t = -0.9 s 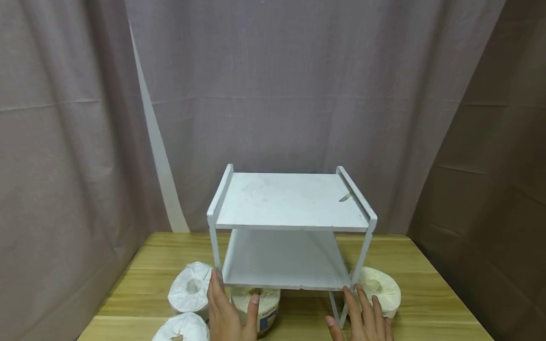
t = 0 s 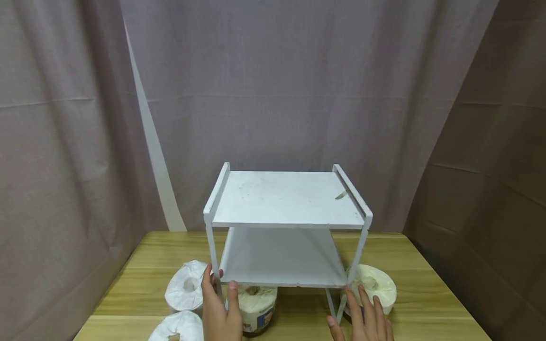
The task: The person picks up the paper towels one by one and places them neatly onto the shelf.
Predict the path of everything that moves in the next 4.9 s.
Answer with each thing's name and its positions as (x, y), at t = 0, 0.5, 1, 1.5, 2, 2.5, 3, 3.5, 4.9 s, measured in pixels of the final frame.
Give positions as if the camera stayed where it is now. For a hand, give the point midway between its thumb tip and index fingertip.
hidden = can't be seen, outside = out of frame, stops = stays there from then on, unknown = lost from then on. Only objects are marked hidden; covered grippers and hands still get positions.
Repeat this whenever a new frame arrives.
right hand: (344, 301) (348, 299) (349, 300) (354, 298) (358, 299) (367, 300) (370, 296) stops

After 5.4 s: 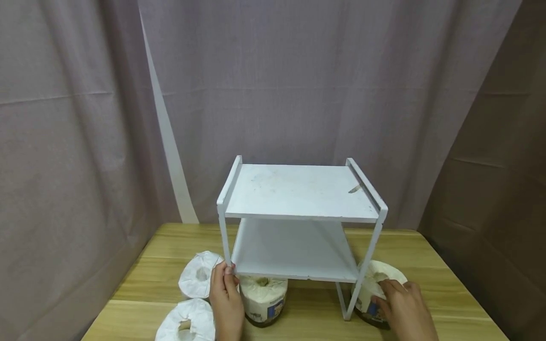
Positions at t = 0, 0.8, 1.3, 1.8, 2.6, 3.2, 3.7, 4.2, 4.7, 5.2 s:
cream wrapped paper roll with blue label: (380, 294) (380, 295) (380, 296) (385, 297) (391, 293) (396, 295) (400, 296) (401, 300) (404, 299) (406, 299)
right hand: (382, 292) (383, 293) (384, 294) (391, 295) (399, 295) (403, 295) (412, 301) (414, 302) (416, 303) (423, 309)

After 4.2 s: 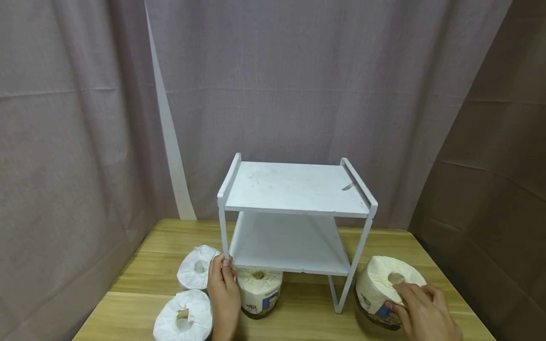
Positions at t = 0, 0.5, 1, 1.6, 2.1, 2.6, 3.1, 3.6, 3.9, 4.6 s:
cream wrapped paper roll with blue label: (389, 292) (391, 291) (393, 291) (391, 292) (390, 293) (388, 296) (384, 297) (382, 298) (377, 298) (369, 300)
right hand: (401, 294) (403, 295) (409, 300) (400, 297) (398, 299) (403, 306) (395, 305) (395, 305) (389, 308) (381, 308)

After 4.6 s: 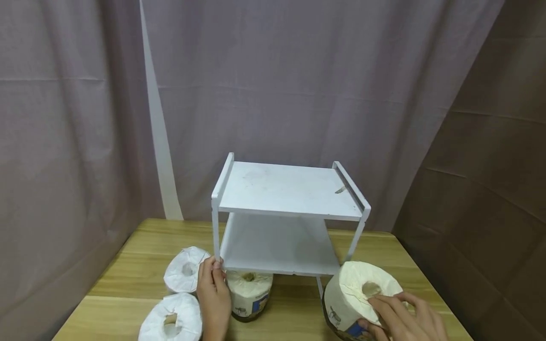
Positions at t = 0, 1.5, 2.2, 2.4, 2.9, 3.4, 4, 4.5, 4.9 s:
cream wrapped paper roll with blue label: (362, 301) (336, 286) (329, 280) (328, 280) (324, 278) (321, 274) (316, 267) (314, 261) (312, 254)
right hand: (373, 310) (344, 295) (338, 287) (336, 287) (331, 284) (325, 280) (319, 273) (317, 266) (316, 259)

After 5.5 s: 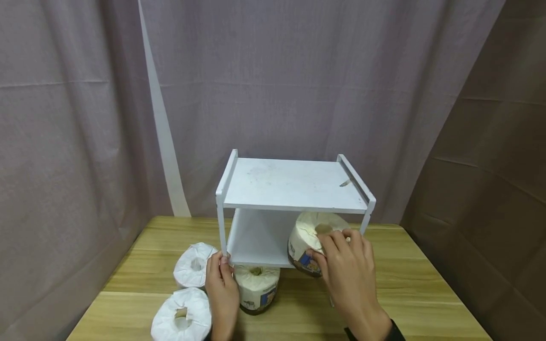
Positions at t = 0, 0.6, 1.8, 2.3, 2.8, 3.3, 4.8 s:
right hand: (322, 245) (322, 239) (326, 233) (323, 233) (322, 233) (323, 232) (321, 225)

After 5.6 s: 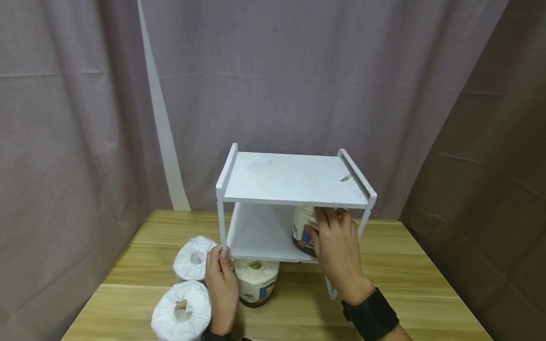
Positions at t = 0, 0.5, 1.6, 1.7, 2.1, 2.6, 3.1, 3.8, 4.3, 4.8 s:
right hand: (319, 219) (323, 227) (335, 236) (334, 235) (332, 233) (329, 229) stops

